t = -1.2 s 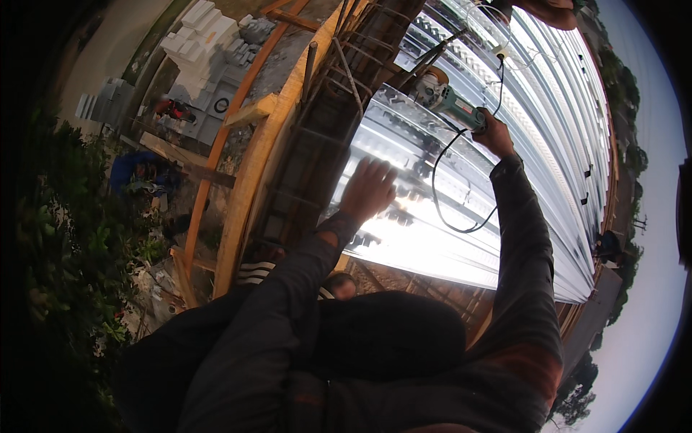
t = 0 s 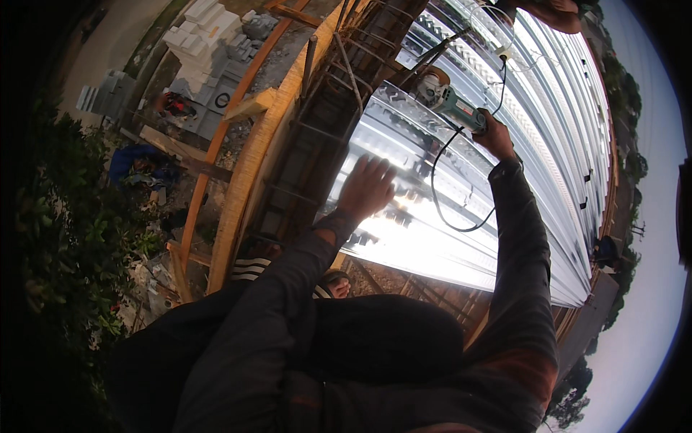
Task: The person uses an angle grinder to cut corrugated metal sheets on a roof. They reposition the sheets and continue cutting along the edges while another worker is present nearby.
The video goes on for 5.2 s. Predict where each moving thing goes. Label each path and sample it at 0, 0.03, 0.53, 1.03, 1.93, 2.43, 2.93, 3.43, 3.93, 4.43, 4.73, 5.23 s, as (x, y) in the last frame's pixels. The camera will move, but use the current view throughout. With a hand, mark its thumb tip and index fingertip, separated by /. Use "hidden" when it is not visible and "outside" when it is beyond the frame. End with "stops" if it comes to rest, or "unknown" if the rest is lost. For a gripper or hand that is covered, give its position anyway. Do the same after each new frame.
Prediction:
green corded angle grinder: (451, 104) (451, 104) (453, 101) (454, 101) (508, 128) (527, 211) (566, 291) (587, 276) (581, 149) (529, 76) (510, 82) (478, 40)
left hand: (391, 183)/(391, 171) (391, 183)/(391, 172) (392, 180)/(391, 168) (393, 180)/(391, 168) (385, 179)/(386, 165) (416, 52)/(414, 49) (405, 53)/(398, 53) (402, 63)/(396, 63) (396, 90)/(393, 89) (400, 104)/(398, 102) (400, 82)/(396, 83) (486, 70)/(466, 76)
right hand: (475, 135)/(478, 111) (475, 135)/(478, 111) (475, 131)/(478, 107) (475, 132)/(478, 107) (491, 169)/(497, 159) (511, 254)/(508, 244) (558, 328)/(571, 314) (595, 314)/(606, 290) (606, 188)/(601, 163) (559, 95)/(549, 106) (533, 103)/(523, 103) (497, 65)/(482, 72)

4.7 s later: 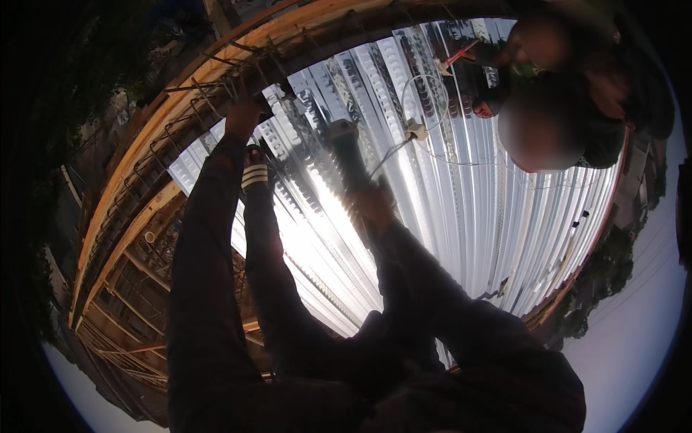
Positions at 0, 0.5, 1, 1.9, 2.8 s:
green corded angle grinder: (349, 158) (347, 106) (334, 119) (330, 123) (313, 130)
left hand: (253, 112)/(252, 111) (323, 136)/(307, 131) (358, 152)/(331, 138) (355, 155)/(340, 144) (349, 164)/(350, 165)
right hand: (353, 188)/(349, 182) (348, 137)/(339, 134) (344, 130)/(327, 129) (337, 132)/(323, 132) (318, 156)/(320, 134)

